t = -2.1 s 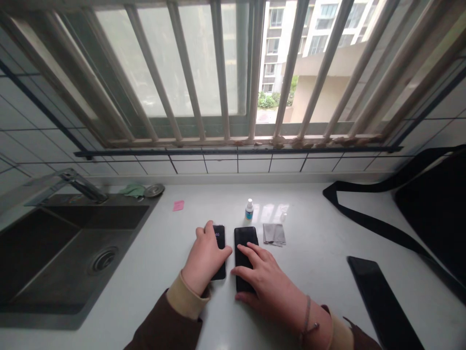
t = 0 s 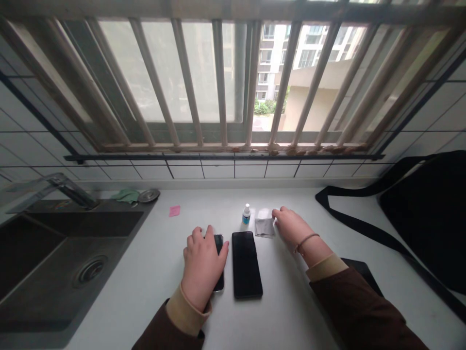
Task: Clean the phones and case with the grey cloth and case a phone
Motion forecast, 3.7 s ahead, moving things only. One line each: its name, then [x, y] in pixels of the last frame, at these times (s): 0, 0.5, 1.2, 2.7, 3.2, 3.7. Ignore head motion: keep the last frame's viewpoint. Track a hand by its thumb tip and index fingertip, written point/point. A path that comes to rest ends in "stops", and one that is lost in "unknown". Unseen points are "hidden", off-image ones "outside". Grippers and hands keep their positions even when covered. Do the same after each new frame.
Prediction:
left hand: [222, 240]/[210, 227] [225, 239]/[218, 228] stops
right hand: [279, 221]/[275, 219] [247, 206]/[247, 202] [243, 217]/[242, 203] unknown

